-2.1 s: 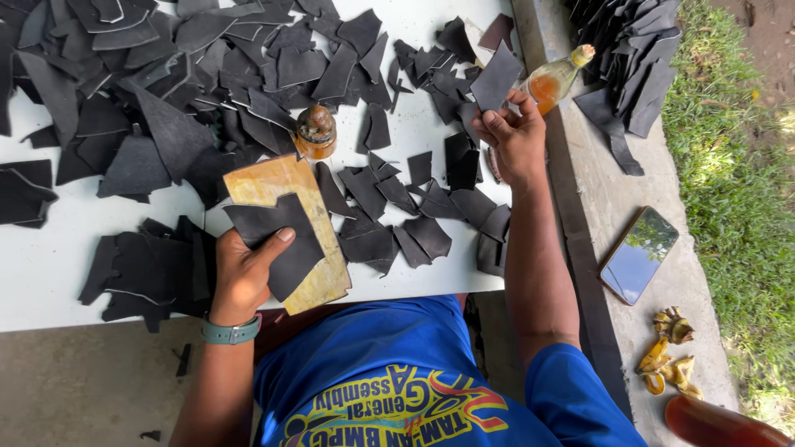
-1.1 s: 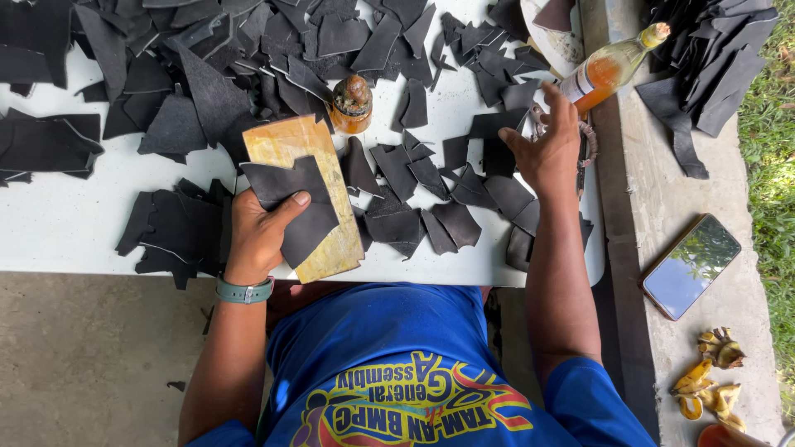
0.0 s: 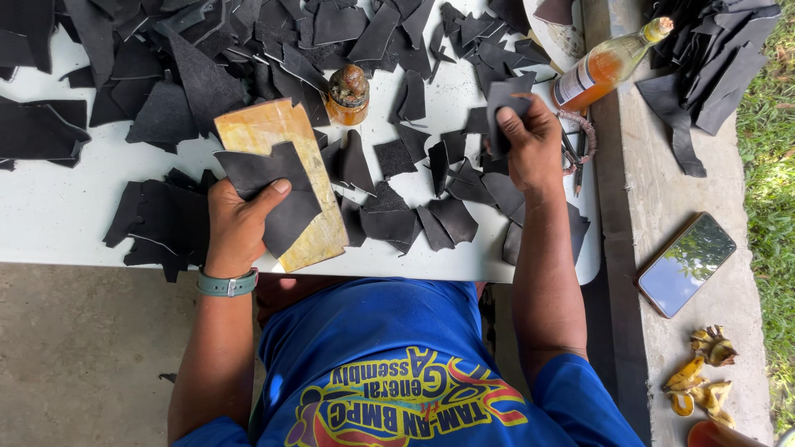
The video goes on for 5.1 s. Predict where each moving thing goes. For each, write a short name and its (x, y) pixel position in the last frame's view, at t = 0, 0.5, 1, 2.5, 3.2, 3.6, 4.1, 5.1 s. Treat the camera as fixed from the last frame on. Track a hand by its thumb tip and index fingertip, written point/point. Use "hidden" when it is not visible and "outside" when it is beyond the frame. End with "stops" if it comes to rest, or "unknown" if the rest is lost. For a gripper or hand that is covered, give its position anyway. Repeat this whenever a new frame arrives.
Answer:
yellow template board with red patchwork back: (282, 184) (271, 180) (262, 184) (304, 144) (348, 163) (363, 167) (360, 170) (353, 164)
large notched black leather piece: (273, 194) (261, 191) (252, 193) (294, 153) (335, 167) (351, 172) (348, 175) (340, 170)
small black leather scrap: (507, 109) (497, 133) (487, 137) hidden hidden hidden hidden hidden
narrow black leather strip: hidden hidden hidden (438, 24) (431, 142) (396, 154) (449, 128) (383, 153)
left hand: (287, 185)/(282, 165) (274, 180)/(268, 161) (262, 182)/(261, 167) (301, 143)/(299, 128) (349, 163)/(348, 146) (365, 166)/(363, 151) (360, 169)/(359, 152) (354, 163)/(353, 148)
right hand: (501, 106)/(501, 98) (501, 113)/(504, 120) (485, 124)/(506, 148) (449, 19)/(448, 8) (443, 139)/(446, 122) (405, 153)/(415, 138) (454, 129)/(468, 116) (397, 168)/(401, 162)

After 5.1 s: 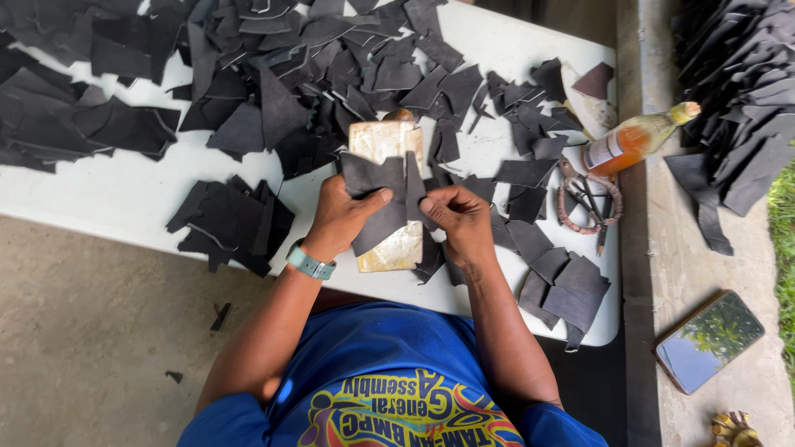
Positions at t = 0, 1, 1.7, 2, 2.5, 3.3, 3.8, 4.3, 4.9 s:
yellow template board with red patchwork back: (388, 195) (338, 179) (320, 173) (321, 170) (320, 171) (323, 177) (307, 180) (299, 188) (309, 187)
large notched black leather piece: (375, 199) (329, 185) (309, 176) (310, 173) (309, 174) (313, 178) (298, 184) (288, 192) (299, 191)
narrow black leather strip: (415, 189) hidden (355, 237) stops
curved black leather scrap: hidden hidden hidden hidden hidden hidden (343, 42) (339, 45) (380, 54)
left hand: (389, 194)/(389, 181) (338, 176)/(336, 168) (320, 169)/(316, 160) (321, 166)/(318, 155) (319, 167)/(317, 157) (323, 172)/(320, 161) (308, 176)/(306, 166) (298, 185)/(295, 175) (309, 184)/(306, 174)
right hand: (426, 204)/(430, 199) (484, 84)/(496, 85) (476, 74)/(462, 61) (459, 83)/(449, 67) (414, 63)/(411, 41) (451, 65)/(453, 40) (386, 97)/(373, 79) (371, 92)/(369, 80) (420, 62)/(421, 71)

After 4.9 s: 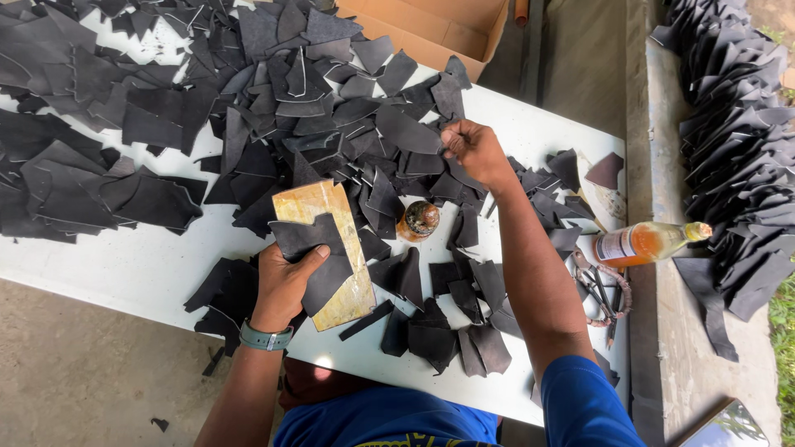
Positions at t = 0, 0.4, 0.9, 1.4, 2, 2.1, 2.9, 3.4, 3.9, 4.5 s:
yellow template board with red patchwork back: (324, 253) (325, 255) (311, 260) (306, 260) (309, 261) (310, 261) (294, 256) (317, 254) (331, 259) (342, 258)
large notched black leather piece: (313, 257) (314, 259) (300, 264) (296, 264) (298, 266) (299, 266) (283, 263) (306, 263) (319, 264) (330, 263)
curved black leather scrap: (409, 130) (412, 125) (386, 122) stops
oblong dark grey leather scrap: hidden hidden hidden (415, 122) (456, 121) (461, 122) (463, 150) (509, 162) (521, 183) (551, 207)
left hand: (325, 251)/(322, 239) (325, 253)/(322, 241) (312, 255)/(308, 242) (307, 258)/(305, 246) (309, 259)/(307, 247) (312, 258)/(309, 246) (296, 255)/(294, 240) (319, 254)/(317, 241) (333, 257)/(334, 243) (343, 256)/(343, 243)
right hand: (442, 134)/(442, 141) (449, 135)/(447, 134) (366, 210)/(369, 160) (432, 118)/(431, 123) (479, 127)/(475, 131) (483, 128)/(481, 135) (478, 165)/(469, 131) (510, 166)/(512, 145) (514, 179)/(538, 181) (548, 208)/(549, 197)

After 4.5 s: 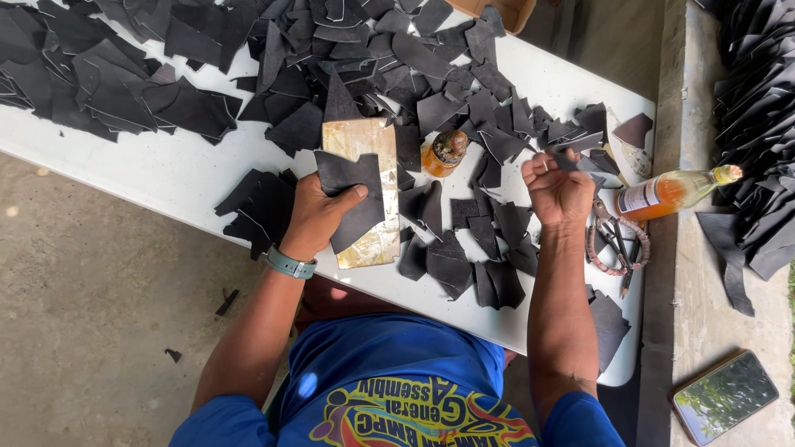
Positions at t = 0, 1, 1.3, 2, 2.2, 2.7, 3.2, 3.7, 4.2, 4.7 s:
yellow template board with red patchwork back: (363, 192) (385, 198) (376, 193) (380, 206) (356, 206) (291, 183) (279, 185) (282, 187) (285, 191) (293, 194)
large notched black leather piece: (352, 196) (375, 200) (365, 197) (369, 208) (346, 209) (280, 189) (268, 192) (271, 193) (275, 197) (282, 200)
oblong dark grey leather scrap: (565, 163) (444, 181) (453, 187) (502, 170) (527, 146) (560, 136) hidden hidden hidden hidden
broad black leather scrap: hidden hidden hidden hidden hidden hidden hidden hidden (363, 70) (397, 116)
left hand: (364, 191)/(364, 178) (386, 197)/(386, 184) (373, 190)/(374, 180) (375, 198)/(381, 188) (356, 201)/(357, 189) (290, 178)/(287, 165) (278, 180)/(274, 165) (279, 181)/(277, 168) (283, 185)/(280, 172) (291, 188)/(288, 174)
right hand: (562, 163)/(564, 153) (448, 212)/(453, 158) (456, 218)/(462, 162) (503, 203)/(515, 157) (522, 169)/(531, 137) (567, 132)/(562, 116) (417, 155)/(431, 158) (368, 102)/(359, 59) (397, 86)/(391, 75) (427, 91)/(402, 70)

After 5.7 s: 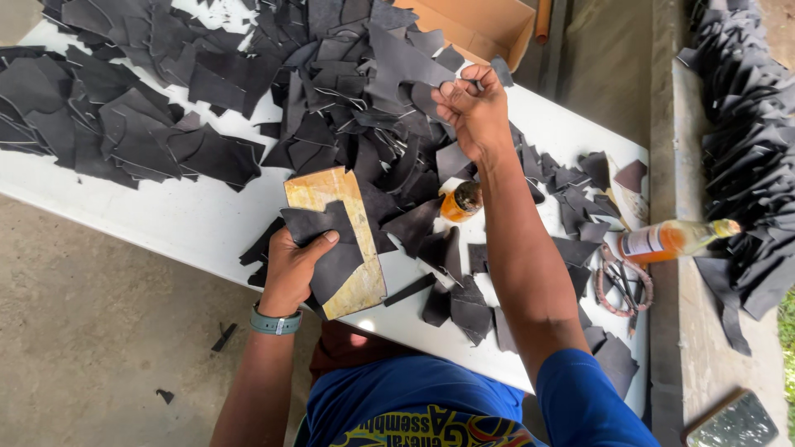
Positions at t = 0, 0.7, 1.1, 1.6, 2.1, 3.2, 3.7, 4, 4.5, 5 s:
yellow template board with red patchwork back: (337, 241) (392, 246) (414, 257) (435, 272) (437, 271) (453, 274) (452, 275) (455, 277) (456, 279) (465, 280)
large notched black leather piece: (325, 246) (378, 248) (398, 258) (424, 267) (425, 268) (441, 272) (439, 273) (442, 274) (443, 277) (449, 284)
L-shaped black leather scrap: (404, 65) (505, 227) (504, 258) (470, 265) (479, 269) (482, 271) (484, 270) (482, 271) (485, 273) (487, 278)
left hand: (334, 235)/(332, 222) (388, 237)/(389, 223) (407, 249)/(408, 234) (434, 266)/(434, 254) (434, 265)/(436, 253) (451, 270)/(451, 255) (450, 270)/(450, 256) (451, 272)/(452, 257) (452, 274)/(454, 260) (458, 280)/(460, 270)
right hand: (449, 87)/(464, 73) (541, 191)/(540, 177) (519, 220)/(516, 204) (472, 228)/(474, 219) (492, 267)/(498, 237) (489, 287)/(492, 278) (492, 287)/(496, 279) (503, 281)/(492, 270) (501, 290)/(494, 271) (482, 298)/(485, 282)

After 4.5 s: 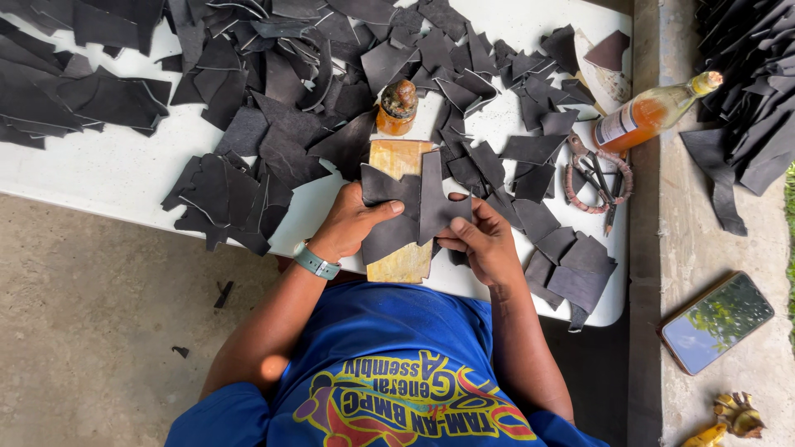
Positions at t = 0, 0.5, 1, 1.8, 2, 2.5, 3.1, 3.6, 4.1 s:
yellow template board with red patchwork back: (400, 211) (407, 211) (446, 274) (417, 226) stops
large notched black leather piece: (390, 211) (395, 217) (401, 220) stops
L-shaped black leather scrap: (439, 201) (445, 207) (509, 249) (444, 210) stops
brown glue-crusted jar lid: (400, 98) (400, 98) (400, 98) (400, 98) (400, 98) (407, 106) (363, 56) (362, 68) (377, 79)
left hand: (400, 207)/(403, 192) (404, 212)/(409, 202) (438, 296)/(456, 289) (418, 216)/(390, 202) (396, 181)/(357, 192) (413, 109)/(410, 87) (373, 61)/(362, 37) (367, 75)/(358, 50) (384, 85)/(374, 60)
right hand: (456, 218)/(452, 198) (441, 228)/(446, 211) (479, 266)/(524, 224) (447, 222)/(468, 191) (436, 228)/(469, 181) (397, 137)/(440, 59) (406, 132)/(399, 109) (442, 120)/(406, 108) (452, 123)/(419, 100)

